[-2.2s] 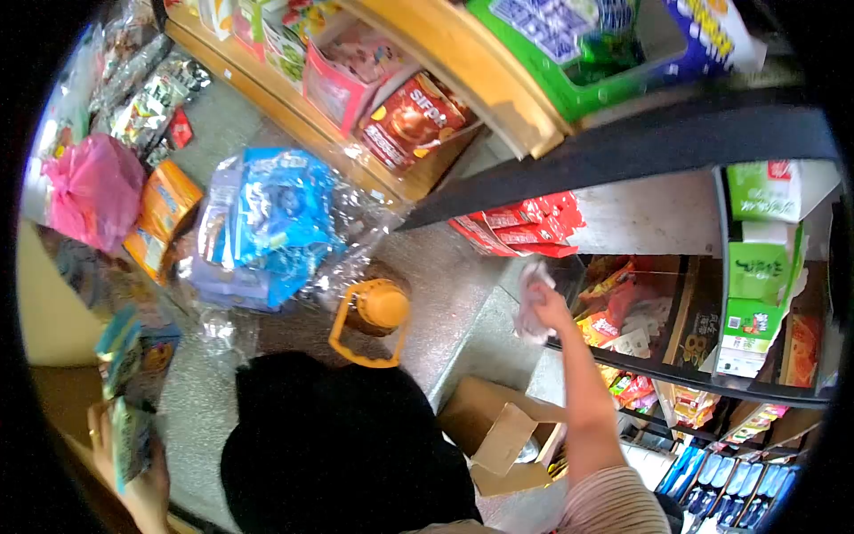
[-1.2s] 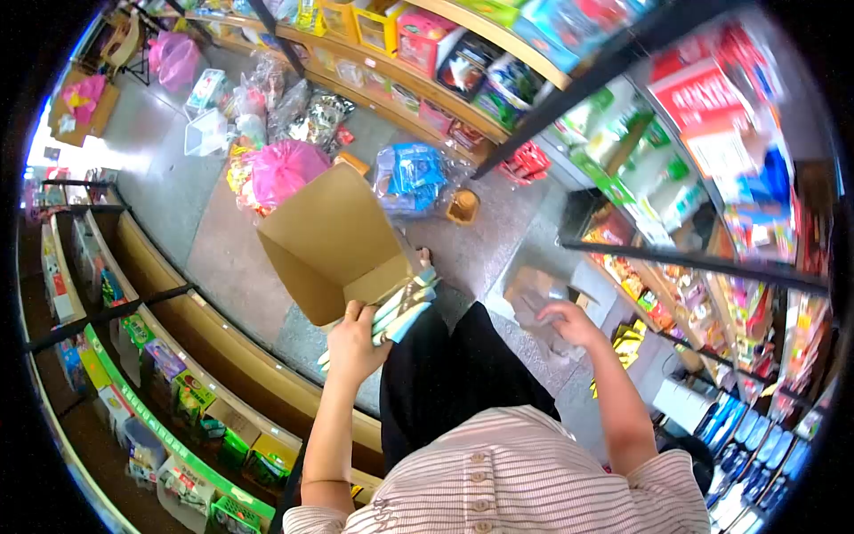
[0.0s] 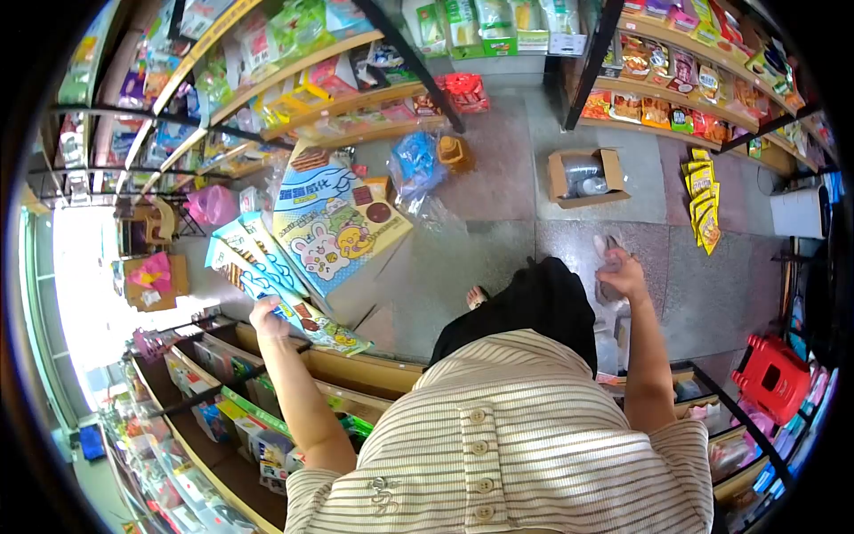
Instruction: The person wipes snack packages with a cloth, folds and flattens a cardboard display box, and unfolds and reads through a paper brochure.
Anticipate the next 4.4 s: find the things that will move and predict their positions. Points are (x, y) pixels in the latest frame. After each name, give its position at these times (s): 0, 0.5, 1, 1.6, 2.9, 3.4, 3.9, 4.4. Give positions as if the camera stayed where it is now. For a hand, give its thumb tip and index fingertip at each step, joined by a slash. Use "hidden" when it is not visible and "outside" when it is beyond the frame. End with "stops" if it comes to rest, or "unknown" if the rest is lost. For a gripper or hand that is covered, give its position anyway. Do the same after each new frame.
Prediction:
cartoon-printed cardboard display box: (334, 220) (272, 309) (317, 274) (317, 286) (295, 295) (253, 311) (202, 322) (176, 316)
bunch of long blue wafer packets: (278, 283) (292, 413) (264, 317) (272, 325) (273, 339) (244, 351) (209, 351) (177, 339)
grayish-pink cloth: (608, 274) (498, 262) (389, 293) hidden (359, 331) (269, 305) (223, 289) hidden
left hand: (270, 302)/(273, 269) (236, 369)/(244, 335) (245, 329)/(254, 297) (256, 326)/(265, 296) (258, 335)/(270, 316) (235, 351)/(243, 341) (203, 350)/(208, 352) (173, 340)/(176, 339)
right hand: (603, 278)/(611, 257) (500, 263)/(494, 242) (382, 316)/(382, 273) (353, 346)/(342, 287) (338, 325)/(335, 294) (279, 312)/(274, 291) (226, 293)/(222, 289) (197, 314)/(193, 310)

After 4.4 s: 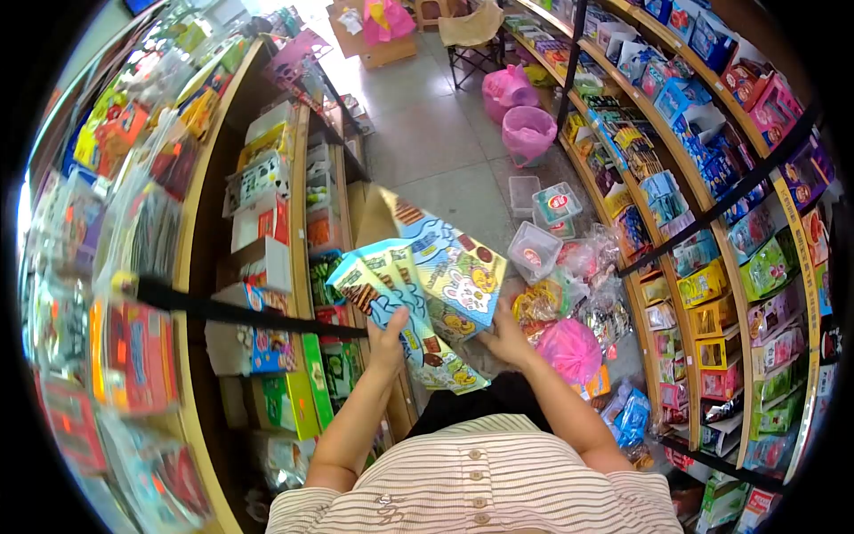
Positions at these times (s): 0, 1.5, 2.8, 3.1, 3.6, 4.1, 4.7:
cartoon-printed cardboard display box: (447, 267) outside (322, 12) (301, 22) (259, 47) (242, 55) (202, 86)
bunch of long blue wafer packets: (404, 314) outside (301, 20) (280, 43) (250, 72) (214, 79) (195, 98)
grayish-pink cloth: hidden hidden (339, 10) (318, 16) (274, 39) (252, 50) (211, 78)
left hand: (399, 308)/(392, 287) outside (295, 20)/(298, 21) (275, 44)/(276, 45) (244, 74)/(245, 75) (210, 81)/(211, 81) (192, 99)/(192, 101)
right hand: (475, 335)/(472, 309) (424, 16)/(432, 13) (332, 9)/(333, 7) (311, 16)/(311, 15) (268, 41)/(268, 40) (247, 50)/(249, 49) (207, 81)/(209, 80)

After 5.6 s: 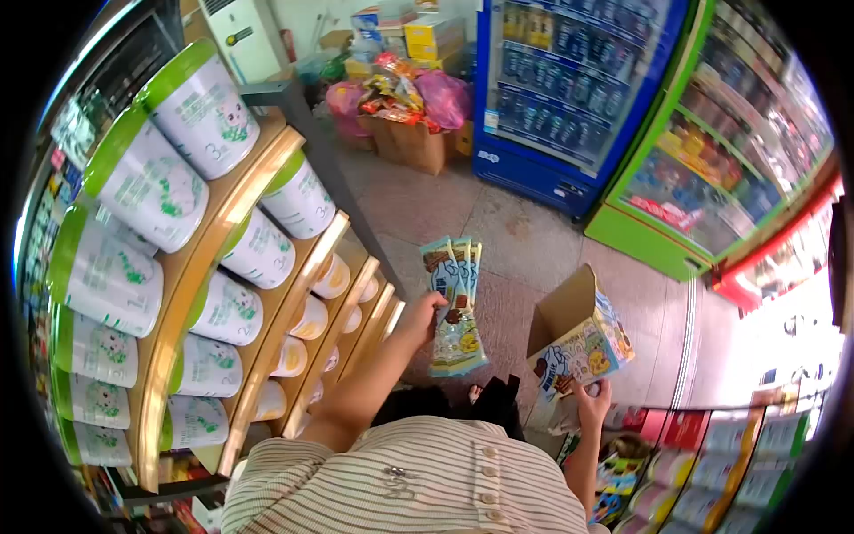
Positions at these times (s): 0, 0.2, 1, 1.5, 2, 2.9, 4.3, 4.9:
cartoon-printed cardboard display box: (578, 336) (562, 232) (525, 139) (534, 145) (527, 134) (576, 133) (533, 462) outside
bunch of long blue wafer packets: (455, 304) (442, 240) (425, 122) (424, 85) (406, 83) hidden hidden hidden
grayish-pink cloth: (566, 414) (568, 305) (554, 161) hidden hidden (517, 139) (504, 399) outside
left hand: (438, 298)/(454, 293) (439, 241)/(450, 237) (424, 120)/(421, 118) (426, 82)/(414, 84) (415, 82)/(400, 81) (544, 85)/(553, 83) (574, 495)/(561, 502) outside
right hand: (575, 376)/(593, 370) (568, 280)/(588, 271) (539, 158)/(548, 144) (538, 155)/(556, 153) (516, 130)/(535, 139) (540, 135)/(555, 149) (529, 424)/(507, 448) outside

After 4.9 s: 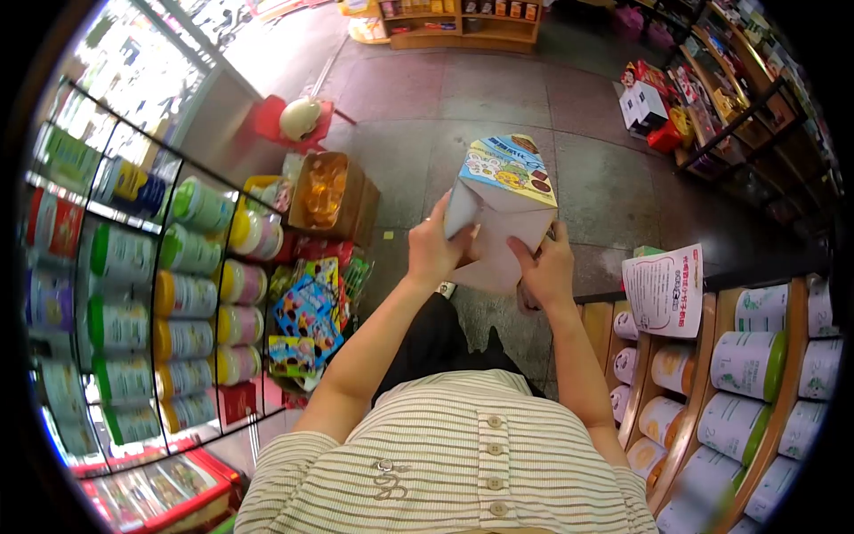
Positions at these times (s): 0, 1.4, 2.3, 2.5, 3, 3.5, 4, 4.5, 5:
cartoon-printed cardboard display box: (502, 211) (571, 3) outside outside outside outside outside outside outside
grayish-pink cloth: (530, 294) (595, 29) (621, 5) (634, 7) (648, 10) (641, 4) outside outside outside
left hand: (471, 229)/(449, 199) (557, 14)/outside (601, 2)/outside (611, 2)/outside outside outside outside outside/(609, 1) outside
right hand: (512, 241)/(524, 232) (589, 15)/(589, 16) outside outside (644, 2)/(643, 1) outside outside outside outside

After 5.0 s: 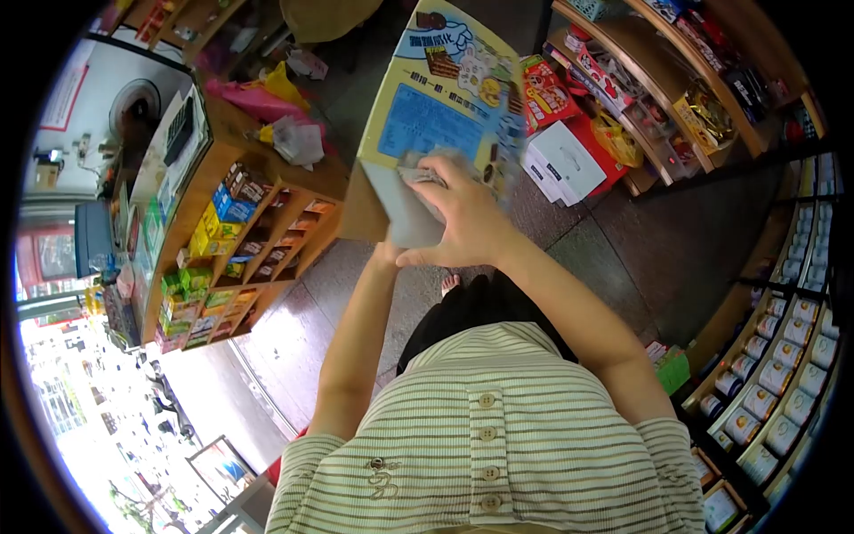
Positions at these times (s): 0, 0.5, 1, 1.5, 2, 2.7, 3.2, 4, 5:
cartoon-printed cardboard display box: (434, 120) (437, 125) (416, 105) (467, 46) outside outside outside outside outside
grayish-pink cloth: (427, 174) (452, 221) (528, 206) hidden hidden outside outside outside outside
left hand: (420, 204)/(425, 175) (369, 187)/(394, 173) (333, 170)/(361, 152) (351, 125)/(344, 122) (342, 36)/(344, 36) outside outside outside outside
right hand: (417, 227)/(418, 182) (440, 175)/(424, 162) (518, 154)/(511, 148) (543, 97)/(538, 80) (442, 8)/(445, 1) outside outside outside outside

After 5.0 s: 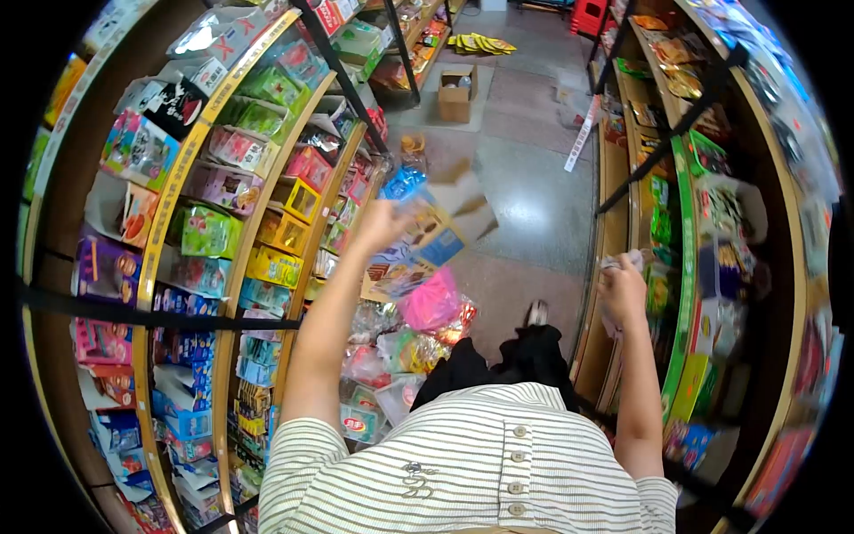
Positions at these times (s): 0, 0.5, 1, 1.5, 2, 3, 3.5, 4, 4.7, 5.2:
cartoon-printed cardboard display box: (427, 238) (430, 103) (421, 62) (403, 65) (368, 94) (353, 98) (354, 99) (358, 97) (355, 102) (353, 103)
grayish-pink cloth: (617, 287) (587, 112) (525, 55) (491, 46) (446, 68) (447, 72) stops
left hand: (414, 223)/(407, 217) (405, 91)/(397, 94) (418, 68)/(416, 70) (400, 71)/(400, 69) (355, 90)/(345, 85) (356, 99)/(353, 100) (354, 99)/(352, 101) (358, 96)/(357, 94) (363, 98)/(366, 91) (361, 98)/(360, 95)
right hand: (601, 287)/(605, 274) (584, 119)/(582, 114) (522, 55)/(520, 53) (493, 49)/(489, 48) (454, 70)/(453, 68) (453, 74)/(450, 73) stops

